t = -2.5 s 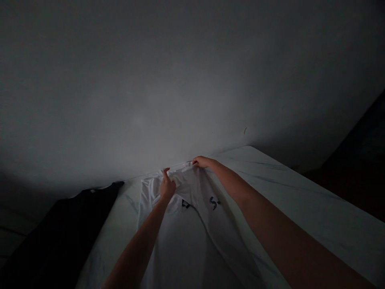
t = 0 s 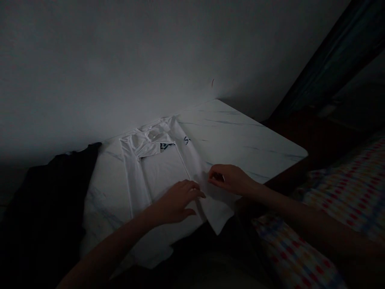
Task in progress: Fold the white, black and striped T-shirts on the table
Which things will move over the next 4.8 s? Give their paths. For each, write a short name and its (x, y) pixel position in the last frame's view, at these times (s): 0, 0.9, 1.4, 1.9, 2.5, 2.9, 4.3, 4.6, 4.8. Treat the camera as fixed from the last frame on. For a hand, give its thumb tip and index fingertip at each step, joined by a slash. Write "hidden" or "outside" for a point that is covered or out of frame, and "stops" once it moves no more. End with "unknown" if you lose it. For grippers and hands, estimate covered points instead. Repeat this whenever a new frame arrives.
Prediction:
left hand: (198, 213)/(205, 200) (224, 228)/(222, 225) (140, 274)/(157, 263) (131, 250)/(142, 240) (149, 135)/(145, 131) (154, 142)/(157, 135) (147, 249)/(152, 220) (143, 263)/(161, 252) (148, 268)/(163, 250)
right hand: (209, 182)/(209, 181) (242, 213)/(234, 210) (234, 197)/(217, 200) (221, 196)/(219, 196) (160, 146)/(160, 143) (160, 134)/(158, 131) (211, 197)/(198, 182) (236, 204)/(220, 203) (233, 208)/(219, 208)

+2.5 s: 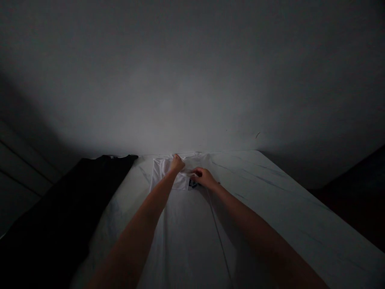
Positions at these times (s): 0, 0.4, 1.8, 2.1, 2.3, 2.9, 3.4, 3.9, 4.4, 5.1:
white T-shirt with print: (189, 217) (186, 211) (190, 225) (190, 225) (190, 225) (185, 186) (185, 182) (184, 178) (197, 172) (256, 176)
left hand: (182, 164)/(179, 158) (185, 174)/(189, 168) outside/(159, 281) outside outside (150, 159)/(152, 161) (158, 156)/(157, 158) (157, 178)/(152, 174) (179, 186)/(182, 182) (226, 175)/(225, 170)
right hand: (190, 181)/(190, 176) (193, 167)/(191, 163) outside/(228, 254) outside outside (211, 152)/(212, 158) (203, 153)/(205, 154) (211, 175)/(218, 174) (228, 173)/(229, 173) unknown

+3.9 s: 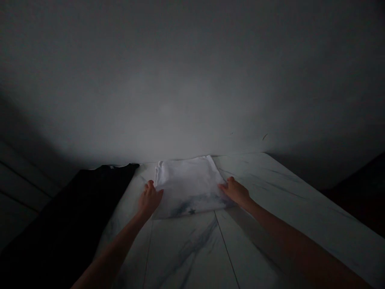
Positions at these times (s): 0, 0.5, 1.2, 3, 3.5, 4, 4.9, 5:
white T-shirt with print: (189, 186) (204, 181) (274, 183) (235, 188) stops
black T-shirt: (75, 217) (75, 217) (75, 217) (75, 217) (75, 217) (78, 237) (107, 229) (112, 230)
left hand: (161, 189)/(155, 184) (185, 197)/(188, 192) (236, 182)/(233, 176) (240, 163)/(228, 157) unknown
right hand: (219, 183)/(226, 181) (237, 179)/(237, 179) unknown

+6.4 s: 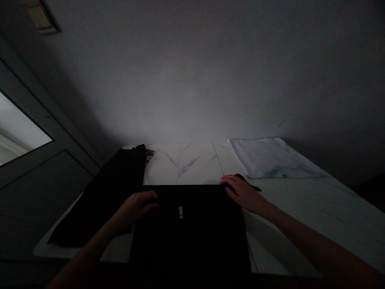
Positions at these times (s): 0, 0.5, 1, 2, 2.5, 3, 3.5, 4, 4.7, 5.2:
black T-shirt: (189, 237) (192, 237) (213, 217) (222, 41) (241, 139) (202, 180) (197, 185) (199, 181) (197, 189) (200, 191)
left hand: (155, 205)/(157, 205) (142, 213)/(144, 212) (142, 119)/(143, 121) outside/(127, 1) (129, 71)/(133, 78) unknown
right hand: (226, 189)/(218, 185) (218, 227)/(210, 216) (244, 116)/(240, 121) (270, 1)/(271, 1) (301, 49)/(293, 65) unknown

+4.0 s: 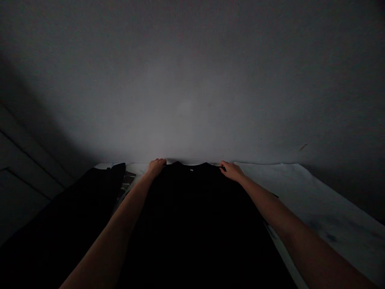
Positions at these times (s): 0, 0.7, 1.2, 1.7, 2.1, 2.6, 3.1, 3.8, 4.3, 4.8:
black T-shirt: (196, 225) (191, 242) (197, 239) (199, 235) (193, 236) (193, 236) (193, 236) (193, 236) (197, 248) (196, 254)
left hand: (163, 165)/(165, 165) (167, 186)/(168, 176) (140, 180)/(136, 182) (130, 172)/(133, 170) (175, 176)/(174, 167) (184, 191)/(183, 179) (164, 264)/(164, 235) outside outside outside
right hand: (221, 168)/(219, 168) (203, 193)/(201, 183) (253, 183)/(260, 188) unknown

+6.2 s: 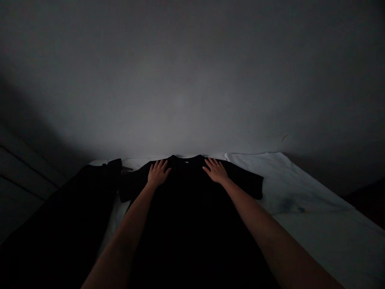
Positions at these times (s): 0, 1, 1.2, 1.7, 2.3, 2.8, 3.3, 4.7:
black T-shirt: (191, 221) (191, 221) (191, 221) (191, 221) (199, 218) (197, 226) (210, 242) (204, 224)
left hand: (168, 167)/(165, 159) (170, 261)/(169, 233) outside/(118, 276) outside (163, 204)/(160, 190) (147, 214)/(143, 202) (127, 288)/(142, 258) (166, 159)/(166, 156)
right hand: (205, 165)/(207, 158) (208, 250)/(209, 222) outside/(269, 257) outside/(264, 264) (137, 177)/(132, 171) (135, 176)/(128, 177) (173, 164)/(169, 164) (185, 175)/(185, 167)

